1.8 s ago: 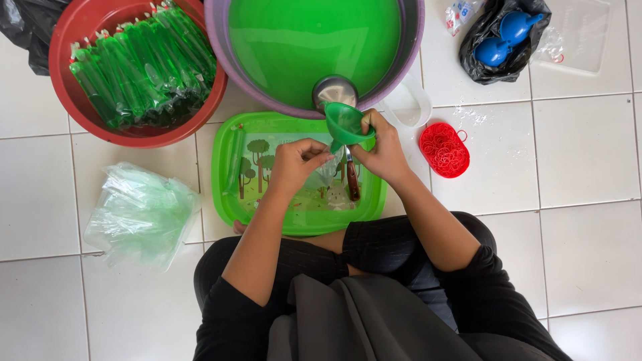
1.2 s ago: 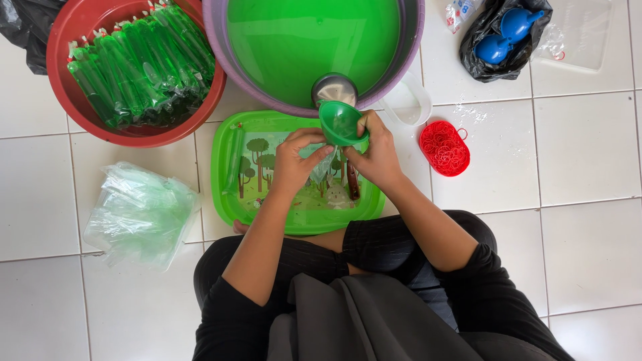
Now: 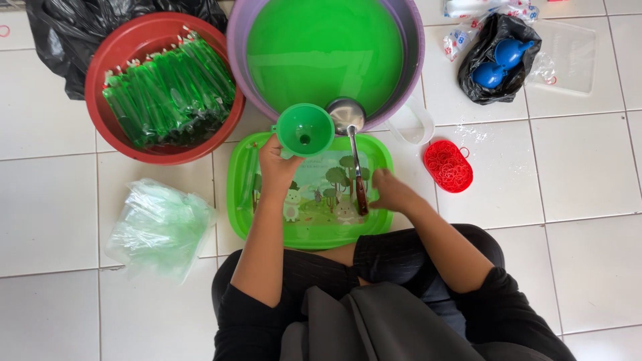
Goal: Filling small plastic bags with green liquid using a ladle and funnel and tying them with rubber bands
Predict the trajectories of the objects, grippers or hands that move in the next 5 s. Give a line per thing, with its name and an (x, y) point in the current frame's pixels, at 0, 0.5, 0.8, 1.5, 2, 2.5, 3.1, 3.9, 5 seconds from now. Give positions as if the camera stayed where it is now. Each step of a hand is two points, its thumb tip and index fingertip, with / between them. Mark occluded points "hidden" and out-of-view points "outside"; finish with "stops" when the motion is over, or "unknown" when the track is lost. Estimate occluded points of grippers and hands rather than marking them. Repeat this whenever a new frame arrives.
green plastic funnel: (305, 130) (294, 124) (295, 124) (299, 125) (306, 127) (305, 126) (292, 116) stops
metal ladle with wooden handle: (355, 155) (342, 149) (347, 142) (303, 72) (333, 40) (341, 90) (327, 90) (335, 32) (343, 90)
left hand: (311, 146)/(302, 138) (301, 142)/(289, 135) (303, 143)/(289, 140) (306, 141)/(292, 131) (308, 143)/(297, 141) (304, 141)/(295, 140) (298, 137)/(285, 138) (301, 142)/(289, 131) (303, 137)/(289, 139)
right hand: (371, 206)/(376, 184) (367, 174)/(376, 164) (392, 159)/(383, 136) (340, 100)/(327, 85) (359, 72)/(351, 56) (366, 104)/(364, 98) (371, 104)/(364, 98) (377, 78)/(363, 45) (384, 103)/(377, 91)

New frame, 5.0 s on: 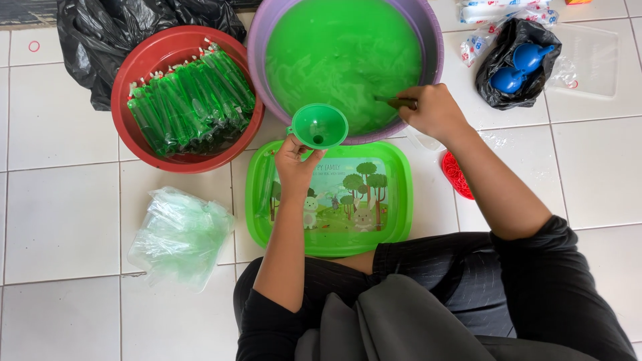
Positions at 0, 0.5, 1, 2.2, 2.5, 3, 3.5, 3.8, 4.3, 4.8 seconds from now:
green plastic funnel: (320, 126) (321, 126) (322, 126) (324, 133) (324, 133) (320, 133) (317, 135) (315, 137) stops
metal ladle with wooden handle: (384, 99) (382, 88) (403, 72) (405, 104) (405, 106) (402, 106) (399, 110) (399, 116) (397, 120) (395, 124)
right hand: (407, 110)/(400, 98) (430, 77)/(419, 77) (474, 52)/(461, 54) (505, 95)/(480, 89) (504, 101)/(480, 93) (501, 104)/(480, 95) (499, 116)/(478, 106) (496, 126)/(476, 116) (493, 135)/(473, 124) (486, 144)/(470, 131)

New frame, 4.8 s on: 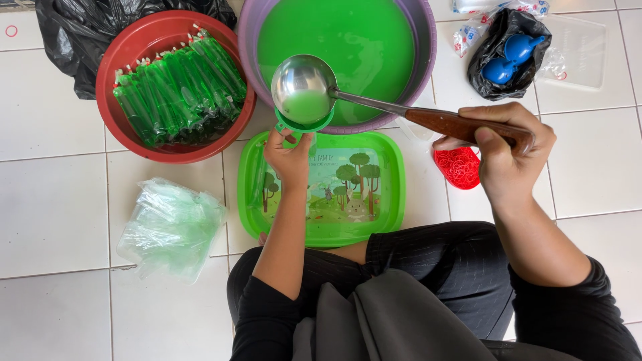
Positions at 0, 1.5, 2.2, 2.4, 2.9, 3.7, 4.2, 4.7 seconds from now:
green plastic funnel: (304, 125) (295, 108) (302, 113) (304, 113) (302, 125) (297, 125) (301, 114) (289, 110)
metal ladle with wooden handle: (389, 107) (387, 98) (404, 90) (403, 93) (367, 126) (365, 128) (384, 112) (404, 101)
right hand: (479, 126)/(464, 114) (421, 126)/(418, 117) (461, 118)/(456, 112) (473, 126)/(465, 119) (436, 157)/(430, 145) (420, 173)/(417, 158) (453, 146)/(445, 137) (463, 132)/(458, 124)

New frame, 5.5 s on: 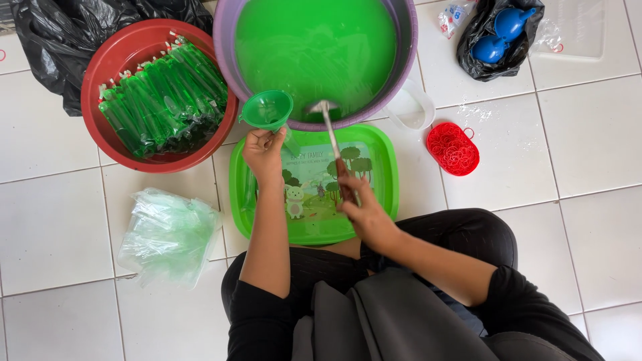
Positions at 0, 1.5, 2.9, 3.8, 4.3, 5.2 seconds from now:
green plastic funnel: (267, 109) (344, 78) (356, 165) stops
metal ladle with wooden handle: (335, 148) (345, 266) stops
small clear plastic tube bag: (289, 143) (295, 140) (296, 142) (279, 155) (344, 200) (343, 188)
red rubber band: hidden hidden hidden (357, 129) (331, 177) (365, 206)
left hand: (286, 128)/(274, 129) (301, 143)/(301, 127) (309, 144)/(300, 132) (290, 151)/(285, 149) (335, 191)/(328, 189) (344, 183)/(345, 181)
right hand: (345, 204)/(340, 207) (355, 97)/(365, 90) (452, 144)/(454, 140) (360, 135)/(363, 128) (329, 178)/(333, 168) (416, 212)/(417, 212)

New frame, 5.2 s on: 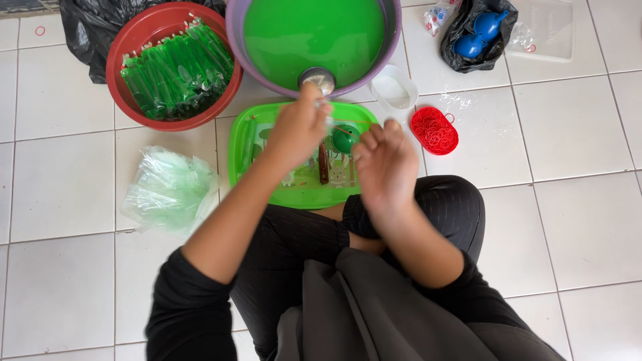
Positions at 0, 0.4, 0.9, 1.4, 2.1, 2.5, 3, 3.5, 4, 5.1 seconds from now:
small clear plastic tube bag: (325, 113) (366, 203) (355, 183) (352, 132) (366, 111) (346, 136) (335, 136) (332, 149) (337, 158) (335, 162)
red rubber band: (343, 130) hidden hidden hidden (374, 99) (361, 109) (345, 121) (327, 135) (331, 141) (321, 150)
left hand: (326, 107)/(327, 108) (353, 129)/(353, 130) (359, 128)/(358, 125) (360, 138)/(360, 133) (356, 116)/(352, 120) (348, 137)/(348, 139) (343, 120)/(339, 120) (328, 135)/(325, 137) (328, 136)/(326, 140) (318, 148)/(314, 152)
right hand: (384, 133)/(386, 138) (354, 145)/(356, 156) (361, 136)/(366, 145) (373, 137)/(384, 151) (383, 94)/(383, 88) (344, 136)/(356, 87) (328, 142)/(338, 98) (324, 140)/(333, 113) (327, 149)/(338, 130) (333, 149)/(330, 151)

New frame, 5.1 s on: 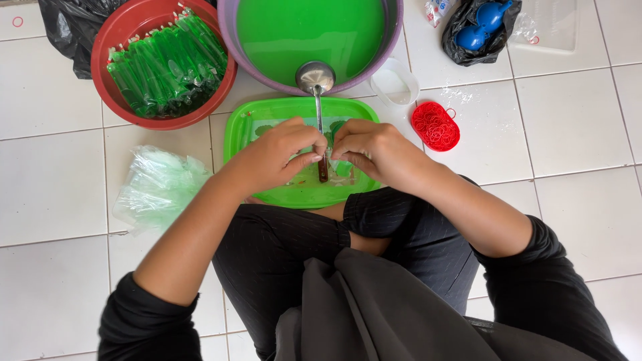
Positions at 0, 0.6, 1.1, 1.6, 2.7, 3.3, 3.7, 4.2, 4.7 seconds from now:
small clear plastic tube bag: (341, 167) (331, 165) (328, 151) (344, 155) (347, 146) (353, 132) (343, 133) (343, 147) (331, 158)
red rubber band: (327, 155) (324, 138) hidden hidden hidden hidden (349, 113) (335, 129) (322, 144)
left hand: (323, 153)/(319, 157) (304, 137)/(319, 104) (315, 123)/(320, 94) (343, 141)/(339, 110) (338, 121)/(344, 110) (344, 123)/(354, 124) (356, 126)/(334, 115) (335, 126)/(352, 121) (302, 158)/(291, 164)
right hand: (339, 153)/(336, 157) (342, 146)/(338, 146) (340, 148)/(336, 151) (340, 142)/(353, 134) (356, 138)/(376, 148) (351, 107)/(352, 85) (353, 109)/(359, 79) (336, 143)/(337, 104) (331, 153)/(335, 145)

